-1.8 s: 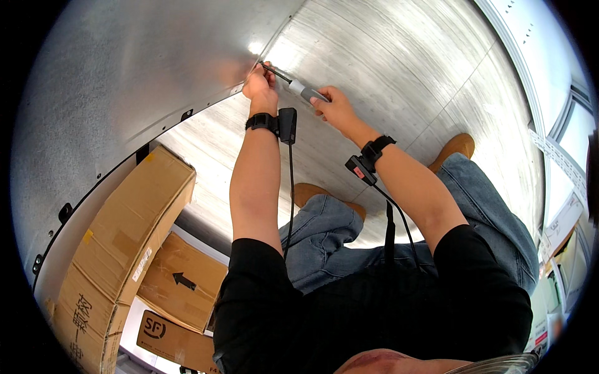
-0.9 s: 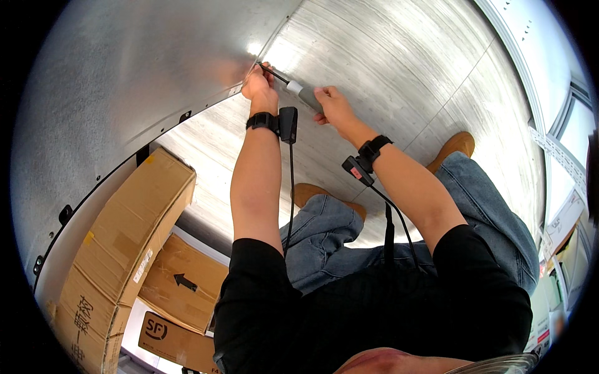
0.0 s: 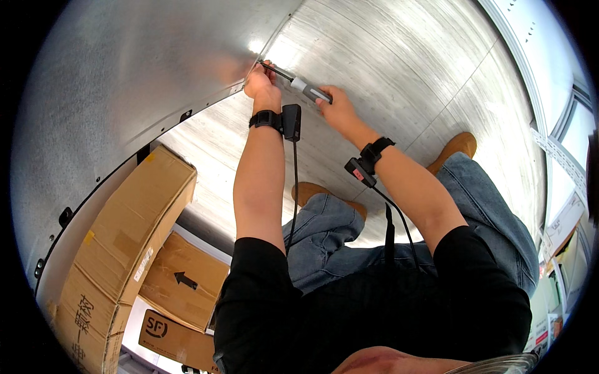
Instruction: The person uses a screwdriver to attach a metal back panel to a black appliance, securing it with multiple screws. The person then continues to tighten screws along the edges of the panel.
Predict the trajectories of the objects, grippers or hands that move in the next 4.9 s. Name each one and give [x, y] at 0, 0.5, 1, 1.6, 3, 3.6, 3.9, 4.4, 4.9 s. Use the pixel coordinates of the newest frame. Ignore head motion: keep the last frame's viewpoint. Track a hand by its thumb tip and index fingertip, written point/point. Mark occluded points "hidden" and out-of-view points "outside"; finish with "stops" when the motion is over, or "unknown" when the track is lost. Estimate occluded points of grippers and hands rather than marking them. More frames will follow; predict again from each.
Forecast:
grey-handled screwdriver: [299, 85] [301, 85] [299, 88] [300, 85] [300, 84] [300, 83] [299, 83] [303, 88] [362, 36]
left hand: [260, 66]/[262, 63] [262, 65]/[263, 62] [262, 65]/[264, 61] [263, 64]/[266, 61] [265, 63]/[266, 60] [263, 64]/[267, 60] [263, 64]/[266, 60] [262, 67]/[266, 63] [303, 9]/[303, 5]
right hand: [317, 99]/[320, 93] [321, 92]/[325, 93] [317, 101]/[321, 103] [318, 96]/[324, 99] [317, 95]/[323, 97] [319, 93]/[320, 98] [316, 93]/[318, 99] [322, 98]/[323, 107] [383, 46]/[386, 52]

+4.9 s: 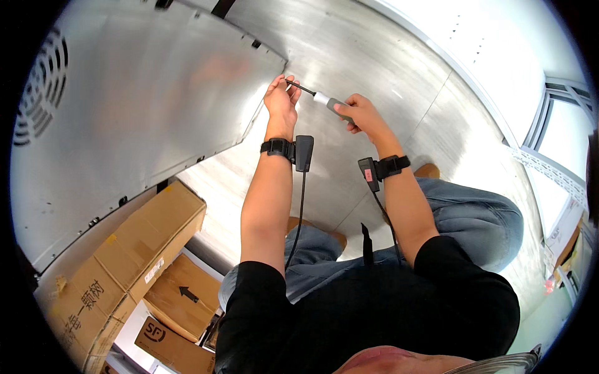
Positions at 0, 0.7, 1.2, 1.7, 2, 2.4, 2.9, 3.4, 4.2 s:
grey-handled screwdriver: [323, 99] [470, 57] [498, 110] [490, 89] [444, 35] [376, 38] [374, 41] [352, 50] [289, 56]
small metal screw: hidden hidden hidden hidden outside outside [306, 13] [268, 33] [222, 17]
left hand: [283, 80]/[284, 76] [429, 28]/[426, 24] [472, 39]/[469, 31] [472, 29]/[471, 27] outside outside [295, 16]/[301, 12] [260, 34]/[268, 29] [224, 22]/[230, 17]
right hand: [337, 106]/[344, 109] [472, 72]/[469, 70] [497, 120]/[495, 119] [491, 103]/[491, 101] [454, 53]/[453, 47] [397, 53]/[393, 44] [396, 52]/[392, 44] [383, 58]/[377, 50] [318, 93]/[328, 69]

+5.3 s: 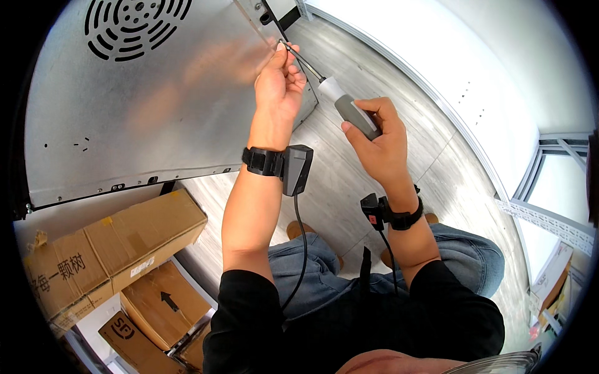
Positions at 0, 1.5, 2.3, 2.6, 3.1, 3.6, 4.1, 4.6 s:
grey-handled screwdriver: [332, 90] [332, 87] [333, 86] [332, 86] [329, 87] [337, 87] [405, 112] [479, 157]
left hand: [279, 46]/[287, 46] [301, 52]/[313, 58] [305, 50]/[313, 62] [300, 46]/[313, 55] [297, 47]/[305, 56] [301, 46]/[307, 43] [395, 74]/[392, 80] [473, 111]/[470, 102]
right hand: [347, 124]/[357, 107] [356, 119]/[366, 101] [354, 121]/[370, 98] [367, 111]/[368, 99] [349, 124]/[362, 100] [366, 115]/[365, 102] [412, 135]/[416, 127] [475, 170]/[477, 168]

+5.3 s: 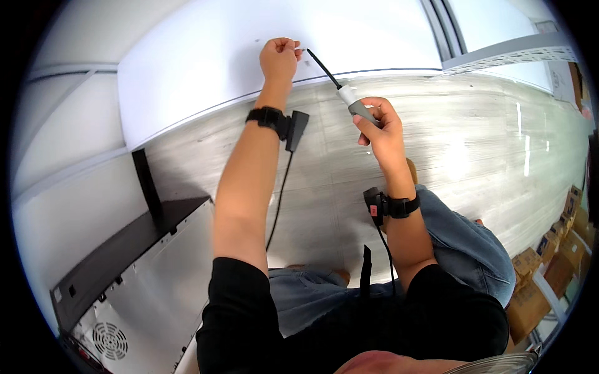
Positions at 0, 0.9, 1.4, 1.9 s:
grey-handled screwdriver: [347, 95] [217, 212] [216, 218] [216, 222]
small metal screw: [300, 50] [179, 202] [180, 215] [179, 220]
left hand: [291, 42]/[292, 44] [179, 203]/[177, 201] [178, 215]/[176, 214] [178, 220]/[178, 219]
right hand: [355, 118]/[359, 106] [234, 220]/[231, 207] [232, 222]/[228, 210] [232, 224]/[227, 213]

